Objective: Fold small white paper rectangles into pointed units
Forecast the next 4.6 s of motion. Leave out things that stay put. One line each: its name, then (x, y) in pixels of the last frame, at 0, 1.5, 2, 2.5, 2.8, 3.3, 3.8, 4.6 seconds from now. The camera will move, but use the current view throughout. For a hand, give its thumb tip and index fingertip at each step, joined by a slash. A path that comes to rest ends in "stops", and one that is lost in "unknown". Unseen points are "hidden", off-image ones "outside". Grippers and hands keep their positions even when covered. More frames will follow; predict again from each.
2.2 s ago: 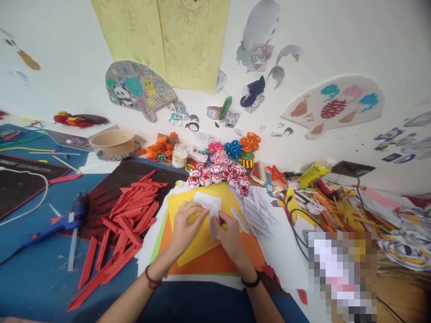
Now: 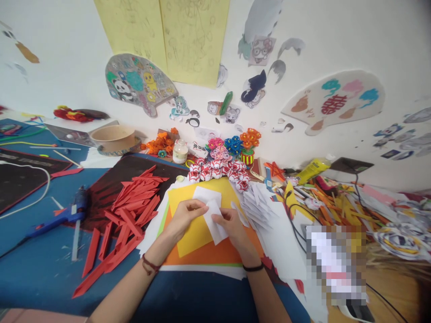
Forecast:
small white paper rectangle: (215, 224) (214, 223) (215, 224) (214, 194) (220, 197) (218, 195) (215, 198) (215, 197)
left hand: (210, 208)/(207, 210) (207, 203)/(206, 212) (209, 208)/(202, 218) (203, 199)/(200, 201) (211, 203)/(206, 212) (214, 210)/(212, 213) (212, 207)/(206, 216) (211, 206)/(206, 215)
right hand: (212, 215)/(211, 219) (212, 212)/(219, 224) (213, 211)/(223, 224) (218, 205)/(223, 193) (213, 207)/(212, 213) (218, 207)/(219, 215) (216, 208)/(214, 217) (215, 207)/(214, 219)

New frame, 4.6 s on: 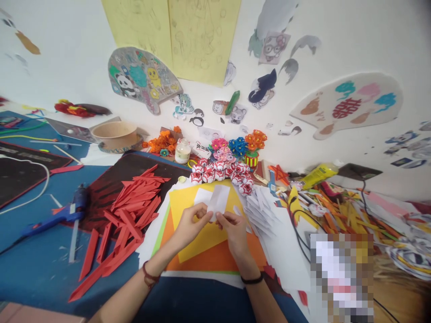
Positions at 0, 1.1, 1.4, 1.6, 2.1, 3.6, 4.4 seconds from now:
left hand: (214, 212)/(209, 221) (214, 213)/(205, 218) (212, 213)/(201, 219) (211, 212)/(201, 219) (209, 211)/(198, 219) (212, 209)/(200, 219) (205, 217)/(213, 219)
right hand: (218, 212)/(217, 224) (216, 215)/(217, 224) (215, 215)/(215, 224) (213, 216)/(213, 221) (211, 220)/(213, 225) (214, 216)/(215, 225) (218, 216)/(216, 224)

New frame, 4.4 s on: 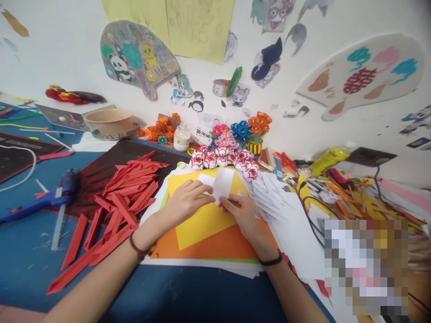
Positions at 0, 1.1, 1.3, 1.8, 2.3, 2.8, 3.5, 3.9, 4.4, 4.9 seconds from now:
small white paper rectangle: (223, 184) (228, 189) (230, 191) (228, 190) (227, 192) (230, 192) (233, 191) (223, 206) (217, 211) (218, 213)
left hand: (207, 198)/(215, 201) (216, 196)/(212, 201) (216, 197)/(211, 202) (217, 199)/(212, 204) (218, 202)/(213, 207) (216, 196)/(214, 209) (221, 204)/(215, 213) (215, 196)/(213, 200) (210, 195)/(210, 198) (215, 201)/(221, 196)
right hand: (221, 197)/(219, 207) (217, 204)/(216, 198) (217, 204)/(216, 203) (218, 205)/(218, 206) (218, 208)/(218, 207) (220, 207)/(220, 206) (222, 203)/(223, 204) (218, 207)/(217, 208) (214, 208)/(215, 215) (215, 206)/(221, 216)

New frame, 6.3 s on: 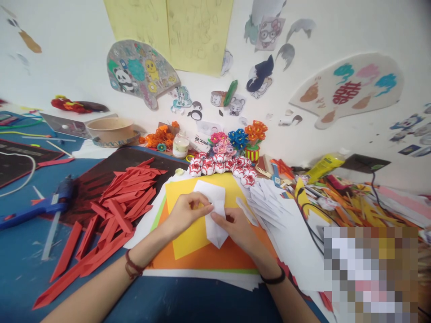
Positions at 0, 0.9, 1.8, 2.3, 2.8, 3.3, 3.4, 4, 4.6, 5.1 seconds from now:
small white paper rectangle: (216, 226) (218, 227) (220, 230) (221, 196) (225, 193) (222, 192) stops
left hand: (215, 206)/(210, 212) (212, 201)/(208, 215) (216, 209)/(213, 214) (207, 193)/(202, 196) (216, 205)/(213, 211) (216, 206)/(209, 215) stops
right hand: (212, 213)/(221, 226) (212, 216)/(221, 228) (212, 218)/(223, 228) (218, 214)/(212, 203) (216, 208)/(214, 214) (217, 208)/(217, 215) (216, 210)/(215, 213) (217, 206)/(215, 215) (222, 202)/(217, 215) (224, 201)/(217, 214)

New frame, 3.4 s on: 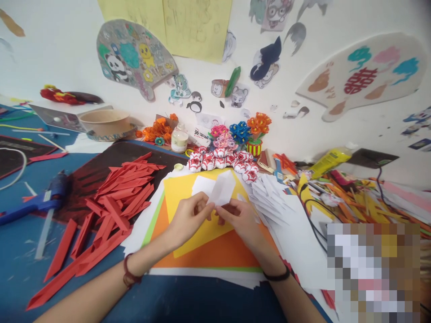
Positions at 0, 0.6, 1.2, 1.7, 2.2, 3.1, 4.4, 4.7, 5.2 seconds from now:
small white paper rectangle: (222, 189) (221, 188) (221, 188) (221, 189) (225, 189) (223, 189) (229, 196) (227, 194) (226, 197)
left hand: (215, 203)/(209, 214) (215, 203)/(207, 216) (216, 203)/(208, 217) (215, 203)/(208, 216) (214, 210)/(214, 196) (214, 211)/(219, 207) (215, 204)/(211, 209) (215, 203)/(211, 209) (218, 208)/(212, 213)
right hand: (216, 208)/(215, 211) (217, 204)/(216, 212) (222, 200)/(218, 213) (225, 198)/(218, 212) (224, 199)/(223, 213) (223, 202)/(222, 211) (216, 210)/(215, 214) (216, 209)/(216, 215) (215, 214)/(216, 217)

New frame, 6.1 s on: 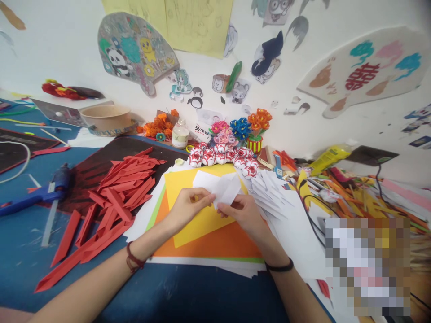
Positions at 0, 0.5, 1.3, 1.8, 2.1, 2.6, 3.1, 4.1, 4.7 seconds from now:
small white paper rectangle: (226, 190) (225, 190) (230, 187) (226, 192) (218, 197) (216, 203) (216, 206) stops
left hand: (216, 196)/(214, 206) (217, 198)/(208, 211) (218, 199)/(215, 212) (215, 196)/(209, 206) (209, 193)/(200, 203) (207, 196)/(201, 203) (210, 200)/(209, 199) (208, 200)/(210, 202) (207, 201)/(215, 201)
right hand: (218, 205)/(217, 207) (218, 204)/(218, 211) (221, 201)/(222, 207) (217, 201)/(218, 207) (228, 194)/(227, 200) (225, 204)/(227, 204) (225, 204)/(227, 205) (225, 203)/(225, 206) (227, 202)/(223, 206)

